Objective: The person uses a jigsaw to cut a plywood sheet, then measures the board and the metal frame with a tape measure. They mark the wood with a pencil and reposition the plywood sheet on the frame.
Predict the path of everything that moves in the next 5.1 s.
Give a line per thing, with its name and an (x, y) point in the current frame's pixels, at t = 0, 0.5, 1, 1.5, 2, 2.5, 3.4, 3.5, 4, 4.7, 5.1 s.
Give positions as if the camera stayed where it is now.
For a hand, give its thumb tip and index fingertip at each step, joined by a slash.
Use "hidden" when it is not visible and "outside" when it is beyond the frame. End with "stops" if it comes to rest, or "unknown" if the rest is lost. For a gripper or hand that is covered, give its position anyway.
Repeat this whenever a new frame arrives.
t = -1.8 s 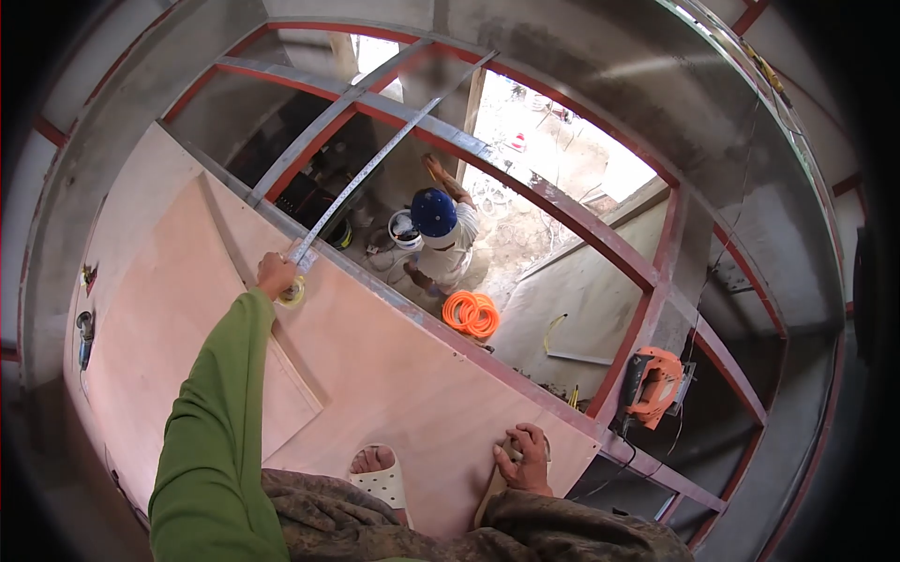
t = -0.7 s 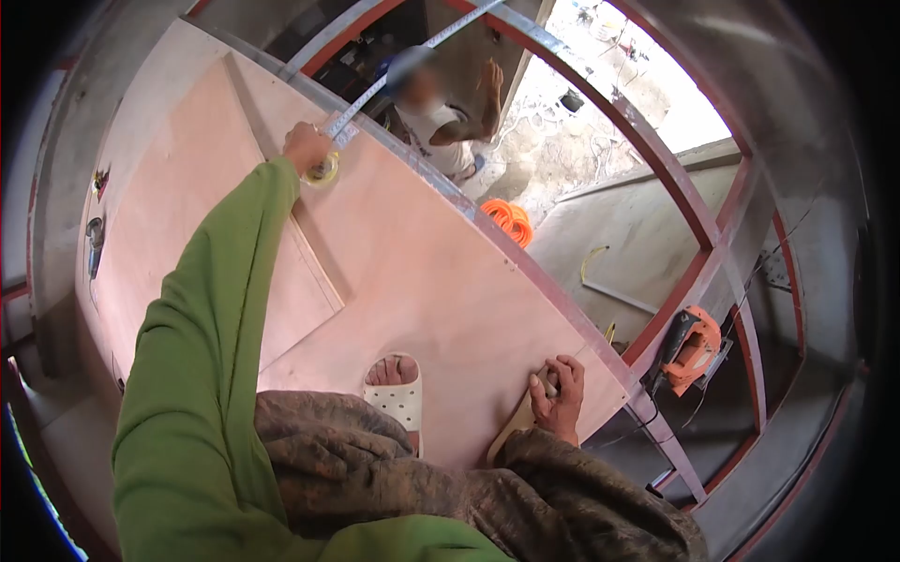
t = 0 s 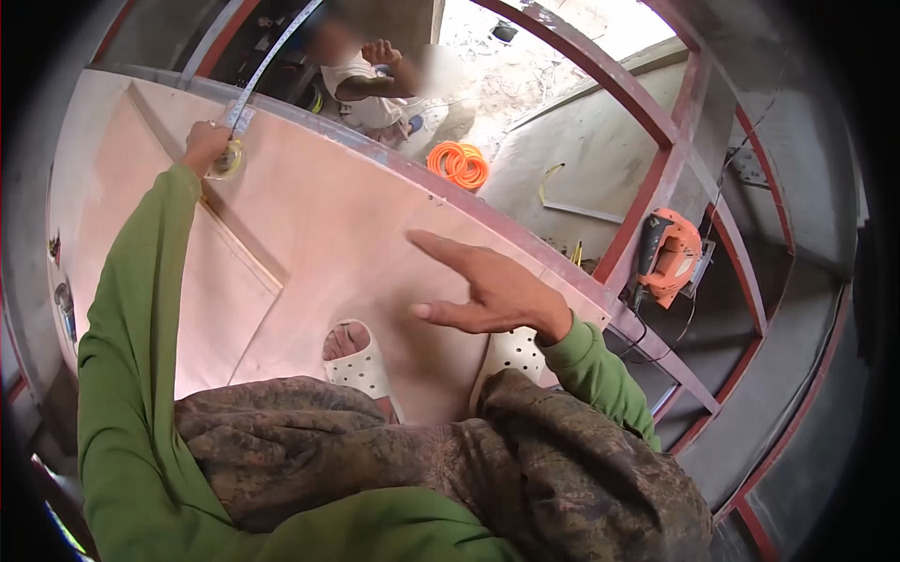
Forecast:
yellow and clear tape measure: (225, 157) (230, 159) (230, 162) (230, 161) (230, 161) (229, 161) (243, 180) (265, 183) (343, 211) (495, 330) (542, 338)
short pencil: hidden hidden hidden hidden hidden hidden hidden hidden (330, 168) (492, 271) hidden
left hand: (227, 132)/(220, 137) (231, 127)/(219, 132) (229, 128)/(217, 132) (227, 130)/(218, 131) (228, 130)/(219, 132) (228, 130)/(217, 131) (253, 143)/(254, 156) (280, 149)/(279, 160) (357, 172)/(358, 189) (517, 287)/(516, 296) (555, 306)/(547, 303)
right hand: (440, 313)/(436, 237) (584, 362)/(594, 355) (518, 338)/(531, 341) (520, 336)/(536, 350) (521, 335)/(537, 350) (522, 335)/(532, 335) (527, 337)/(536, 343) (526, 337)/(538, 346) (525, 337)/(536, 346) (520, 335)/(511, 279) (547, 315)/(553, 289)

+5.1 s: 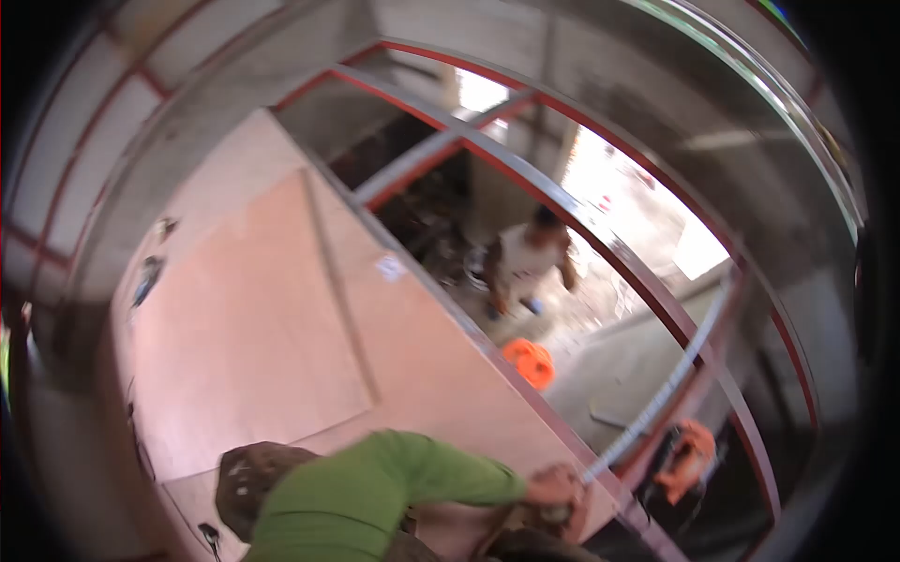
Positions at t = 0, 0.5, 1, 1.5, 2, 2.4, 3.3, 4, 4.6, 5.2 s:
yellow and clear tape measure: (558, 511) (571, 541) (554, 548) (553, 546) (570, 552) (569, 550) (573, 549) (573, 554) (568, 551) (610, 486)
left hand: (576, 487)/(571, 486) (600, 522)/(592, 515) (601, 514)/(592, 509) (598, 508)/(603, 501) (591, 518)/(602, 507) (590, 517)/(600, 506) (616, 517)/(625, 495) (610, 460)/(598, 442) (385, 316)/(384, 295) (385, 349)/(368, 291)
right hand: (568, 494)/(578, 476) (580, 541)/(586, 529) (568, 543)/(568, 535) (565, 543)/(560, 537) (588, 540)/(581, 536) (588, 538)/(581, 535) (589, 541)/(582, 537) (580, 549)/(582, 542) (573, 537)/(585, 529) (605, 483)/(611, 474)

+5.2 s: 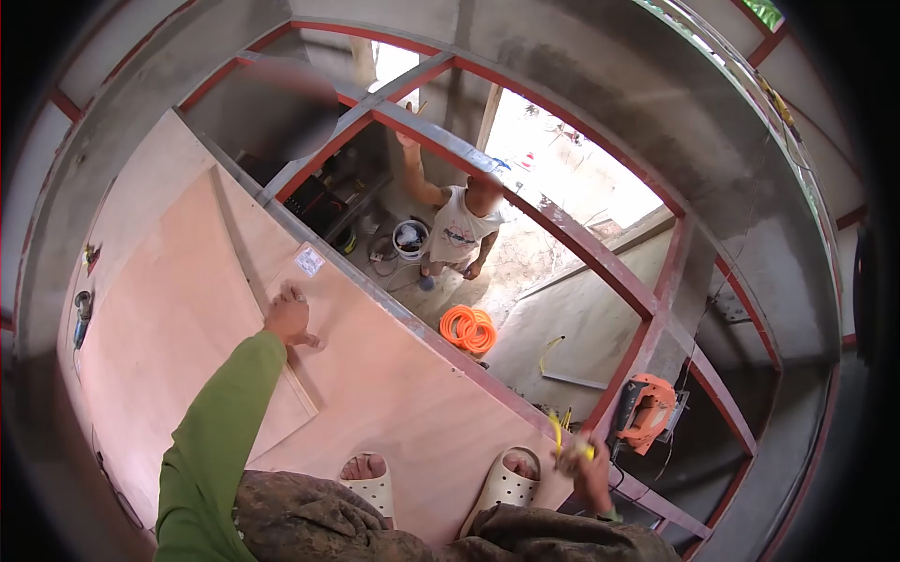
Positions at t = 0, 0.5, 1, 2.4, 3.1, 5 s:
yellow and clear tape measure: (577, 452) (521, 332) (525, 336) (503, 321) hidden hidden
loose plywood sheet: (190, 330) (190, 330) (190, 330) (190, 330) (190, 330) (170, 347)
short pencil: hidden (298, 297) (295, 294) (296, 294) (258, 301) (319, 401)
left hand: (319, 349)/(290, 290) (316, 350)/(291, 291) (318, 351)/(292, 285) (316, 347)/(291, 284) (285, 319)/(260, 293) (194, 466)/(207, 475)
right hand: (571, 451)/(575, 441) (528, 312)/(521, 321) (522, 325)/(521, 325) (506, 306)/(501, 320) (448, 362)/(448, 365) (302, 411)/(326, 416)

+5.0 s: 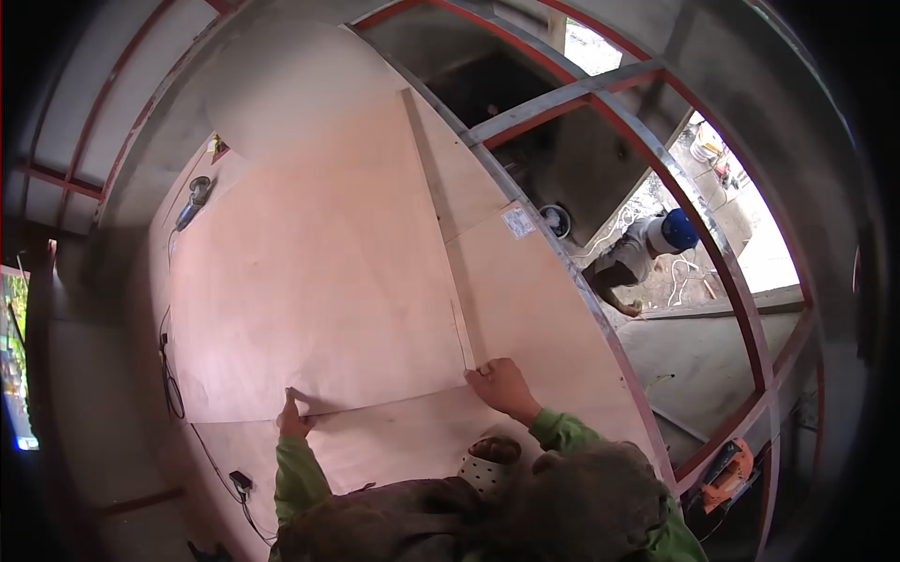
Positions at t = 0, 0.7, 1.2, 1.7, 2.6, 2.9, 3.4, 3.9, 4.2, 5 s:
loose plywood sheet: (312, 260) (315, 261) (308, 272) (307, 279) (301, 282) (287, 285) (277, 297) (304, 252) (318, 232) (413, 225)
left hand: (287, 388)/(294, 399) (298, 393)/(306, 404) (347, 388)/(371, 408) (371, 385)/(384, 399) (369, 388)/(381, 403) (371, 388)/(382, 400) (396, 355)/(408, 370) (297, 374)/(311, 391) (330, 344)/(341, 360) (389, 362)/(387, 388)
right hand: (464, 375)/(485, 386) (468, 371)/(485, 373) (466, 372)/(469, 381) (466, 382)/(480, 376) (463, 378)/(478, 363) (466, 373)/(479, 358) (498, 318)/(506, 300) (490, 315)/(507, 299) (533, 242)/(545, 238) (595, 257)/(600, 269)

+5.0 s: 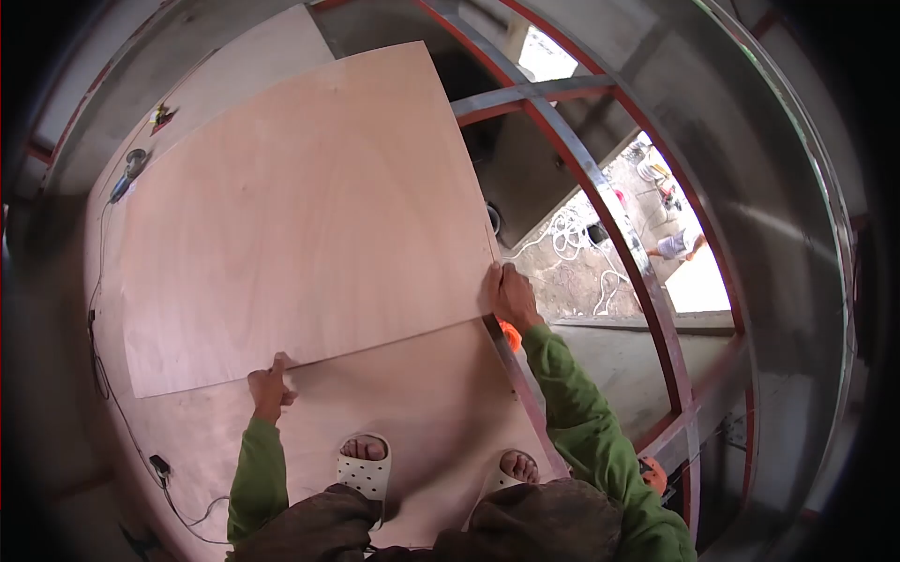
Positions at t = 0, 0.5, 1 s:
loose plywood sheet: (302, 222) (382, 273) (380, 295)
left hand: (282, 355)/(280, 380) (280, 387)/(234, 376) (289, 401)/(238, 382)
right hand: (494, 266)/(501, 279) (573, 386)/(572, 389) (571, 355)/(569, 365)

